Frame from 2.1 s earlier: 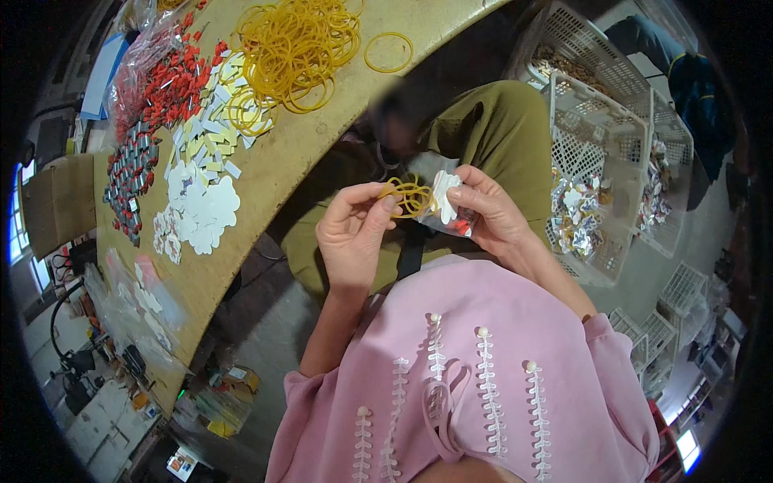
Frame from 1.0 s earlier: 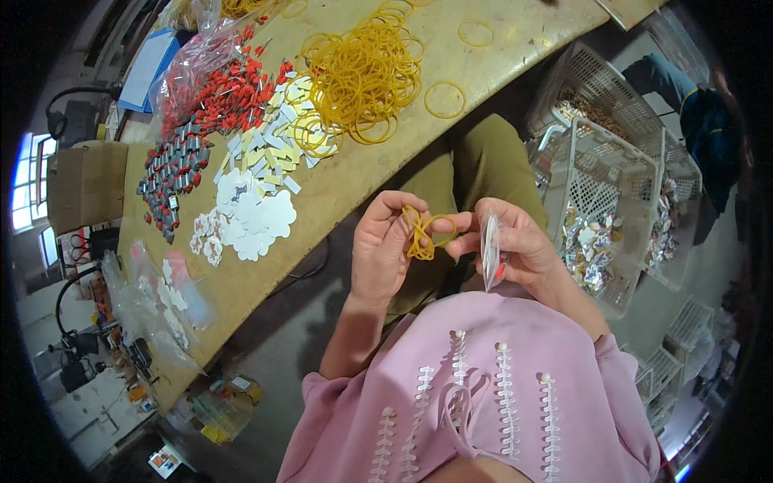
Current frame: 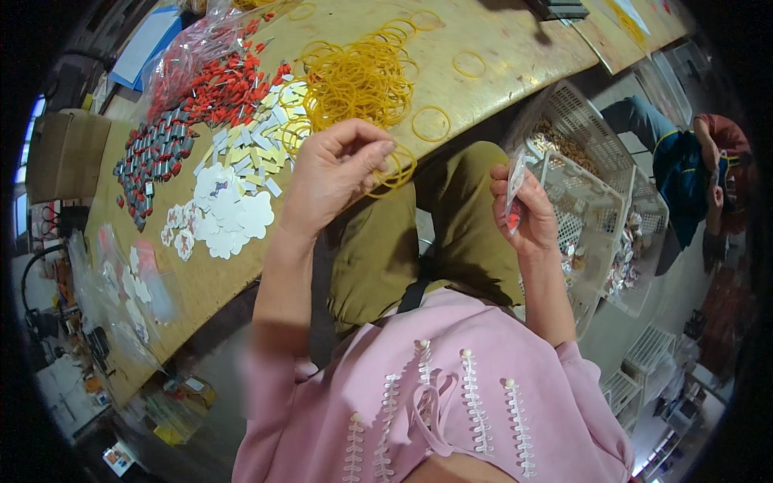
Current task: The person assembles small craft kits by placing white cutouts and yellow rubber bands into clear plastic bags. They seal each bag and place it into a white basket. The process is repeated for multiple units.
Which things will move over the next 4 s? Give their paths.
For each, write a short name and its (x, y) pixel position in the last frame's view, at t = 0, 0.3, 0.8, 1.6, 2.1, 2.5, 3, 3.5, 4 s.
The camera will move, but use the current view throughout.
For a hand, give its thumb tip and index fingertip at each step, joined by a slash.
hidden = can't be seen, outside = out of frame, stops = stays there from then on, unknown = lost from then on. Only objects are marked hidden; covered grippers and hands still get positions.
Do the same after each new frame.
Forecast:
clear plastic bag of craft parts: (515, 191) (520, 181) (466, 220) (444, 222) (436, 220) (423, 223) (370, 242) (364, 247) (364, 250)
single yellow rubber band: (467, 175) (478, 171) (439, 204) (407, 204) (390, 204) (396, 210) hidden hidden hidden
left hand: (386, 143)/(389, 143) (331, 66)/(331, 45) (431, 216)/(438, 201) (425, 226)/(423, 222) (406, 216)/(402, 217) (413, 230)/(407, 229) (347, 251)/(355, 231) (330, 256)/(337, 235) (333, 258)/(337, 233)
right hand: (520, 184)/(505, 159) (524, 179)/(504, 155) (472, 210)/(455, 199) (459, 212)/(451, 209) (482, 201)/(457, 193) (460, 208)/(450, 190) (391, 246)/(384, 234) (395, 253)/(385, 252) (397, 259)/(394, 257)

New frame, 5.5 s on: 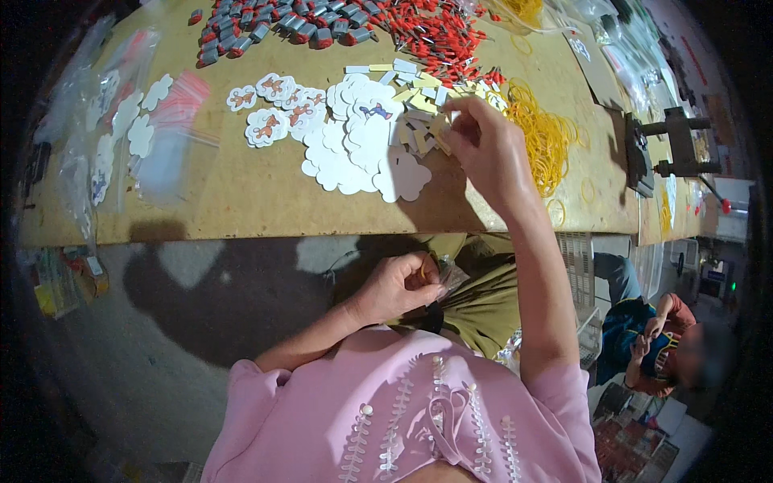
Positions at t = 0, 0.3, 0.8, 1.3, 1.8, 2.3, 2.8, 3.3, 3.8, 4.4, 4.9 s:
clear plastic bag of craft parts: (449, 275) (449, 277) (467, 285) (464, 289) (479, 301) (495, 301) (514, 295) (492, 294) hidden hidden hidden
single yellow rubber band: (423, 268) (424, 266) (429, 262) (450, 267) (471, 272) (492, 277) (499, 289) (477, 271) (497, 296) (491, 285) (486, 286)
small white adhesive strip: hidden (426, 118) (530, 123) (632, 317) hidden hidden hidden hidden hidden hidden hidden
left hand: (440, 291)/(432, 287) (441, 289)/(430, 287) (434, 294)/(427, 289) (452, 296)/(450, 292) (471, 309)/(469, 300) (487, 311)/(485, 304) (497, 311)/(495, 306) (481, 290)/(480, 286) (486, 313)/(491, 310) (472, 301)/(480, 291) (473, 297)/(471, 291)
right hand: (448, 134)/(452, 121) (448, 126)/(449, 117) (533, 128)/(534, 127) (631, 321)/(631, 321) (620, 338)/(619, 339) (625, 338)/(627, 333) (515, 328)/(515, 315) (501, 321)/(506, 310) (490, 318)/(492, 310) (486, 307)/(490, 300) (484, 309)/(488, 303)

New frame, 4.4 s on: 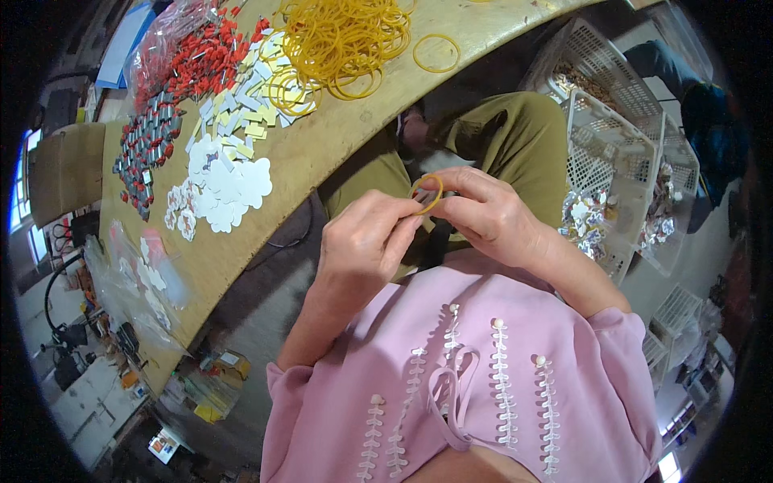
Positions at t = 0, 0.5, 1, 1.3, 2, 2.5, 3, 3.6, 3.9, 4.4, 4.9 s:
clear plastic bag of craft parts: hidden hidden hidden (412, 215) (399, 212) (394, 210) (400, 204) (435, 210) (445, 197) (447, 176) (442, 159)
single yellow rubber band: (426, 193) (423, 196) (425, 199) (416, 204) (394, 215) (391, 210) (397, 205) (421, 212) (443, 195) (441, 165) (440, 151)
left hand: (415, 224)/(411, 210) (412, 220)/(405, 214) (408, 209)/(414, 195) (407, 226)/(407, 210) (384, 195)/(390, 183) (360, 188)/(394, 183) (365, 188)/(389, 179) (398, 205)/(394, 206) (392, 193)/(397, 199) (441, 199)/(446, 183) (439, 187)/(440, 184)
right hand: (446, 217)/(442, 207) (440, 222)/(437, 215) (433, 217)/(436, 207) (430, 215)/(430, 206) (423, 199)/(422, 187) (412, 196)/(414, 186) (426, 172)/(424, 173) (436, 180)/(437, 181) (451, 148)/(453, 156) (467, 132)/(460, 140) (496, 144)/(464, 172)

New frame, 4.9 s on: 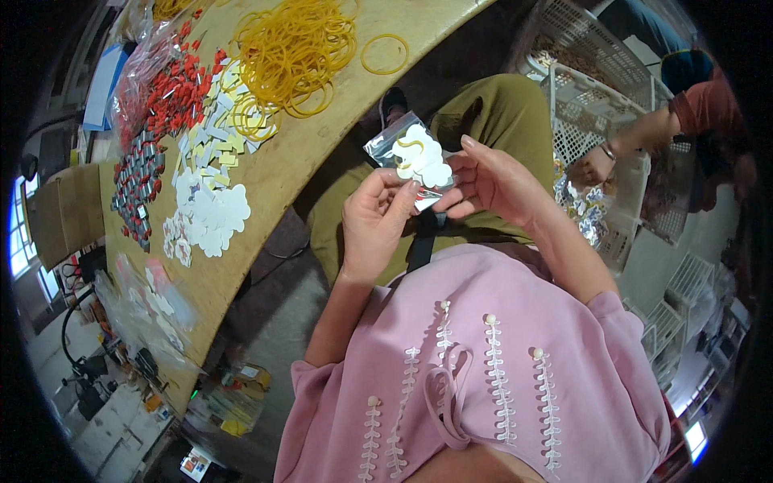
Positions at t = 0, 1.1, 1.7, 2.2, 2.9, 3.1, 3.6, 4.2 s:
clear plastic bag of craft parts: (413, 159) (435, 220) hidden hidden hidden hidden hidden hidden
clear plastic bag with printed cutouts: hidden hidden hidden hidden (449, 152) (442, 152) (478, 167) (493, 215)
bunch of yellow rubber bands: hidden hidden hidden hidden (450, 162) (447, 163) (464, 193) (467, 218)
left hand: (413, 188)/(414, 184) (419, 190)/(417, 165) (427, 184)/(431, 171) (439, 201)/(447, 190) (447, 172)/(450, 164) (443, 173)/(442, 160) (463, 195)/(446, 194) (458, 210)/(461, 197)
right hand: (466, 136)/(439, 168) (455, 190)/(440, 177) (590, 190)/(587, 190) (542, 194)/(553, 194) (504, 157)/(491, 141) (477, 194)/(469, 187) (475, 191)/(468, 195) (481, 197)/(473, 195)

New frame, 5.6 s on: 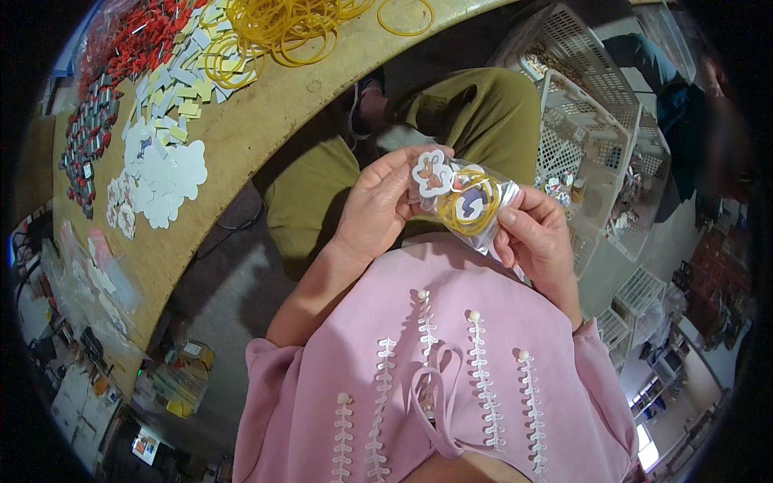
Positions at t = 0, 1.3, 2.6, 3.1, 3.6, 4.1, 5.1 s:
clear plastic bag with printed cutouts: (461, 197) (462, 204) (450, 191) (444, 196) (433, 190) (426, 185) (422, 179)
bunch of yellow rubber bands: (467, 203) (470, 207) (450, 185) (444, 198) (437, 186) (425, 179) (388, 174)
left hand: (410, 157)/(440, 152) (418, 165)/(428, 160) (429, 193)/(429, 179) (416, 196)/(430, 188) (403, 201)/(399, 183) (399, 188)/(394, 179) (376, 170)/(375, 157)
right hand: (502, 208)/(502, 220) (506, 212)/(503, 220) (453, 208)/(456, 217) (468, 160)/(432, 177) (449, 178)/(440, 168) (442, 180)/(432, 165) (440, 168)/(432, 159)

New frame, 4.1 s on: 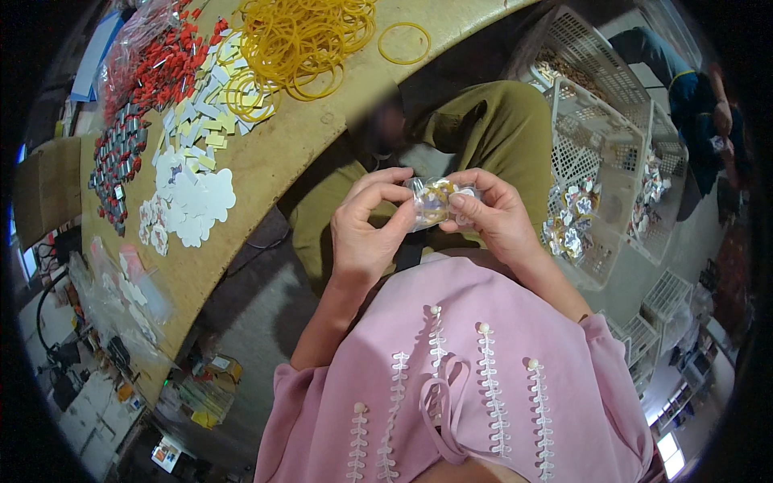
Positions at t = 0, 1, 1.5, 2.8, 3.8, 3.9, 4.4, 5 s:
clear plastic bag with printed cutouts: (440, 203) (436, 197) (445, 188) (431, 195) (419, 167) (423, 168) (432, 218) (446, 227)
bunch of yellow rubber bands: (438, 197) (403, 195) (359, 175) hidden hidden hidden hidden hidden
left hand: (415, 207)/(409, 199) (392, 191)/(390, 179) (320, 176)/(312, 161) (373, 183)/(369, 174) (382, 150)/(384, 172) (384, 154)/(385, 173) (382, 215)/(390, 205) (393, 241)/(403, 235)
right hand: (455, 197)/(445, 183) (453, 186)/(446, 178) (456, 178)/(454, 174) (446, 183)/(442, 178) (468, 169)/(438, 168) (467, 170)/(442, 168) (474, 204)/(457, 163) (478, 199)/(456, 169)

